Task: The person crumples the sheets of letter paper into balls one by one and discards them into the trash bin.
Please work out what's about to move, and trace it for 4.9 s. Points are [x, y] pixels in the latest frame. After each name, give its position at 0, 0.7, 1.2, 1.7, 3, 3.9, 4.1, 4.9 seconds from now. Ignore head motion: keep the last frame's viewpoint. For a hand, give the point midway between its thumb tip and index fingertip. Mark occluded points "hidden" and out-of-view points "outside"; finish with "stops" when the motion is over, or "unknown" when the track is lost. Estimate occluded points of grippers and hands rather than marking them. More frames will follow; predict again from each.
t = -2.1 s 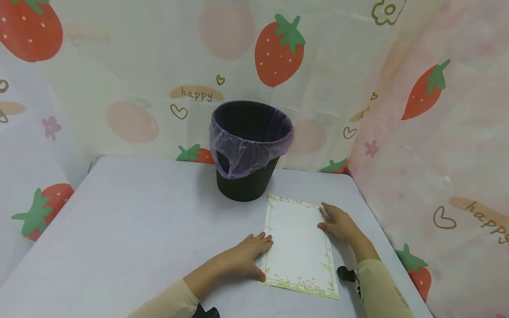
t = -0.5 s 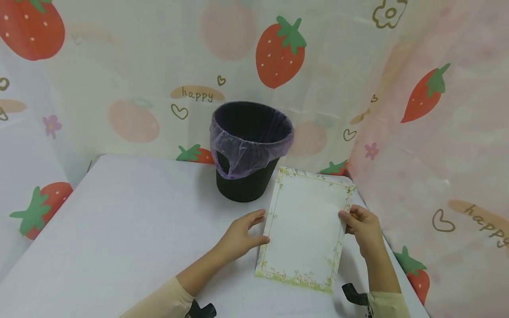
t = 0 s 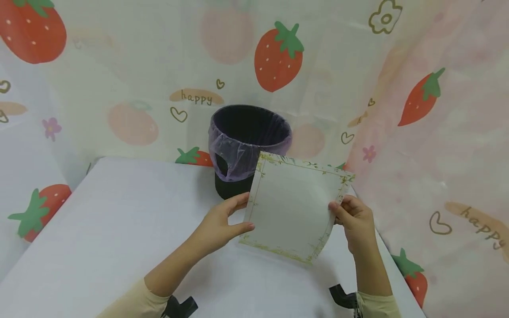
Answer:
white letter paper with floral border: [293, 208] [255, 216] [241, 204] [234, 206] [240, 210] [244, 247] [244, 247] [237, 254]
left hand: [250, 207] [235, 201] [228, 196] [228, 196] [237, 207] [242, 220] [244, 216] [241, 215]
right hand: [322, 199] [273, 191] [267, 182] [239, 201] [244, 210] [244, 209] [249, 207] [239, 211]

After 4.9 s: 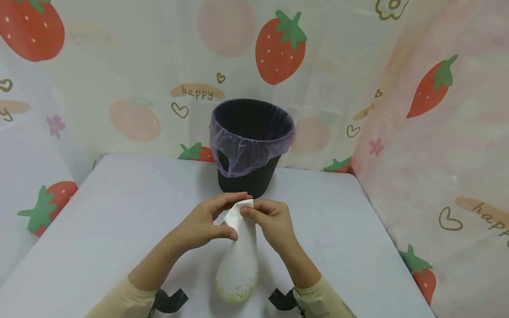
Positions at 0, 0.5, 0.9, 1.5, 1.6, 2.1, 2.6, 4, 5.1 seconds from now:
white letter paper with floral border: [239, 250] [222, 240] [219, 245] [224, 246] [225, 247] [250, 250] [253, 240] [240, 231] [238, 228]
left hand: [242, 211] [237, 201] [239, 198] [240, 201] [241, 201] [248, 217] [251, 214] [246, 206] [245, 204]
right hand: [240, 207] [229, 216] [228, 214] [228, 215] [228, 215] [243, 212] [244, 206] [240, 214] [236, 215]

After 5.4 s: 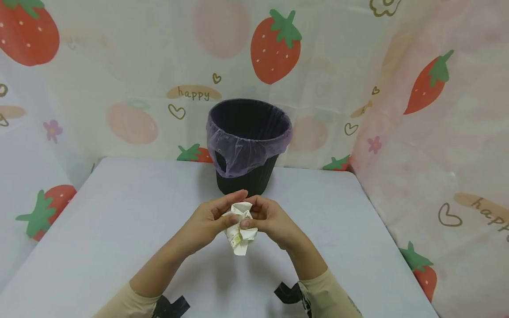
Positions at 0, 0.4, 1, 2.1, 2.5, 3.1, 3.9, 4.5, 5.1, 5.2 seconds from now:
white letter paper with floral border: [240, 226] [240, 214] [232, 211] [239, 211] [244, 215] [235, 214] [239, 205] [242, 203] [238, 205] [237, 206]
left hand: [242, 202] [245, 209] [236, 198] [247, 210] [249, 214] [238, 203] stops
right hand: [237, 213] [244, 207] [238, 206] [243, 208] [243, 210] [245, 211] [239, 201] [247, 195] [243, 197] [242, 197]

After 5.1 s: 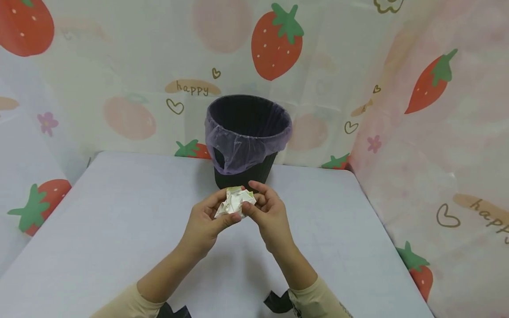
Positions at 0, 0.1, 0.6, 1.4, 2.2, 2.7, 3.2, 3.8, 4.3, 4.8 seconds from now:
white letter paper with floral border: [235, 202] [235, 203] [235, 209] [236, 202] [236, 216] [229, 210] [235, 206] [238, 207] [233, 202] [235, 206]
left hand: [239, 200] [238, 200] [233, 198] [236, 201] [242, 208] [228, 199] [231, 201] [238, 205] [234, 207] [236, 210]
right hand: [241, 194] [240, 195] [236, 201] [238, 203] [232, 207] [225, 209] [234, 201] [234, 203] [236, 199] [234, 209]

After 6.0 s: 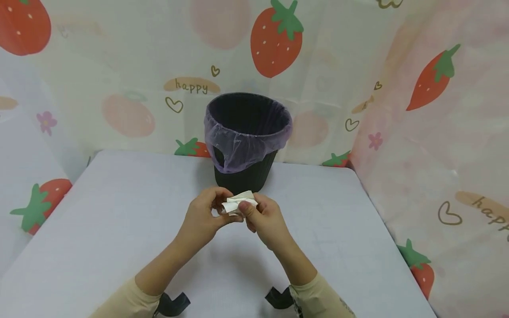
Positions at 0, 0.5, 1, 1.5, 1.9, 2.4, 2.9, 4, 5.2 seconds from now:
white letter paper with floral border: [238, 204] [236, 203] [235, 206] [238, 203] [240, 198] [246, 193] [251, 189] [257, 180] [277, 141]
left hand: [236, 208] [240, 211] [236, 207] [238, 203] [237, 201] [225, 185] [211, 151] [219, 118] unknown
right hand: [235, 204] [234, 205] [236, 208] [239, 202] [243, 197] [250, 192] [254, 189] [259, 180] [277, 142]

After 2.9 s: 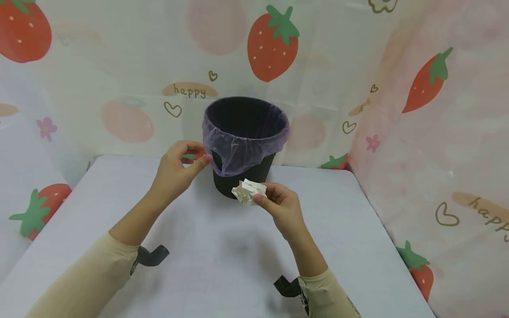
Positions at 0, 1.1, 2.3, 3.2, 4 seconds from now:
white letter paper with floral border: [249, 192] [255, 183] [274, 144] [265, 105] [256, 95]
left hand: [209, 155] [217, 121] unknown
right hand: [252, 192] [257, 183] [274, 146] [267, 106] [256, 95]

